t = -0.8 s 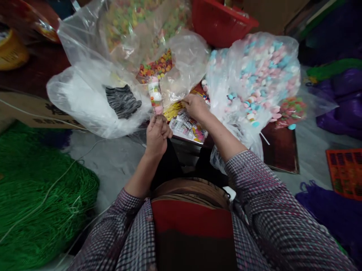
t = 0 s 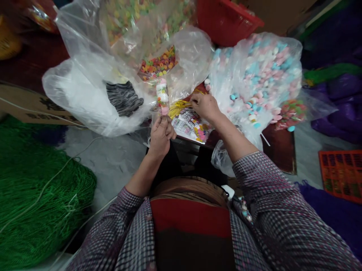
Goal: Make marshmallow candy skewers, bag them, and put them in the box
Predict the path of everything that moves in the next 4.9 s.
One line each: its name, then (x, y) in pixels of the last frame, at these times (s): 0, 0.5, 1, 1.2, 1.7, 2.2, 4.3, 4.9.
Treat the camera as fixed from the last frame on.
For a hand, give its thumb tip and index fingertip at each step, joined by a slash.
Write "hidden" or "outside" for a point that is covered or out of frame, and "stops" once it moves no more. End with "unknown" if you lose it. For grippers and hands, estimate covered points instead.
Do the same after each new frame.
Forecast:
wrapped marshmallow candy skewer: (163, 98) (176, 101) (184, 104) (184, 104) (185, 105) (186, 105) (209, 114) (228, 130)
gold twist tie: (186, 103) (194, 104) (199, 102) (199, 103) (201, 102) (206, 102) (203, 127) (212, 141)
left hand: (166, 110)/(168, 121) (179, 114)/(179, 125) (186, 118)/(185, 127) (185, 117)/(184, 127) (186, 119)/(186, 127) (186, 118)/(187, 128) (202, 123)/(197, 134) (210, 136)/(208, 149)
right hand: (193, 101)/(189, 102) (201, 106)/(197, 108) (203, 107)/(200, 109) (202, 107)/(199, 109) (204, 108)/(202, 108) (203, 106)/(204, 108) (203, 130)/(203, 134) (213, 141)/(211, 133)

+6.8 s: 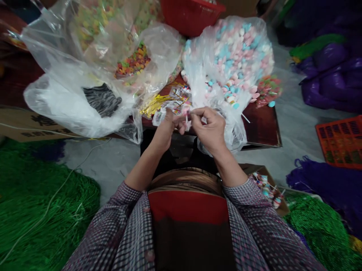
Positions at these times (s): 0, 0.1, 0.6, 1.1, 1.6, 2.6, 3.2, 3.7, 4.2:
wrapped marshmallow candy skewer: (184, 113) (176, 105) (182, 103) (186, 111) (196, 110) (254, 201) (272, 193) (274, 193) hidden
gold twist tie: (186, 115) (183, 123) (184, 122) (184, 121) (190, 126) hidden hidden hidden hidden
left hand: (171, 105)/(189, 124) (161, 97)/(182, 117) (186, 118)/(182, 122) (181, 111)/(180, 132) (194, 124)/(195, 121) (186, 112)/(190, 105) (190, 116)/(192, 108) unknown
right hand: (193, 115)/(188, 118) (187, 122)/(182, 127) (189, 121)/(184, 125) (191, 120)/(186, 124) (194, 121)/(189, 124) (254, 201)/(253, 202) (276, 192)/(276, 191) (270, 195)/(270, 194) (263, 187)/(259, 186)

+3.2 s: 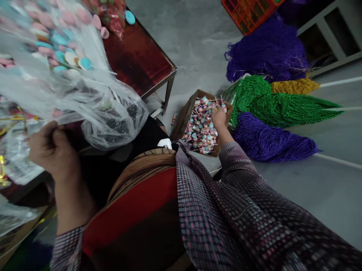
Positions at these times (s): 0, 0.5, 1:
right hand: (214, 108)/(216, 106) (215, 112)/(215, 110) (207, 112)/(206, 112)

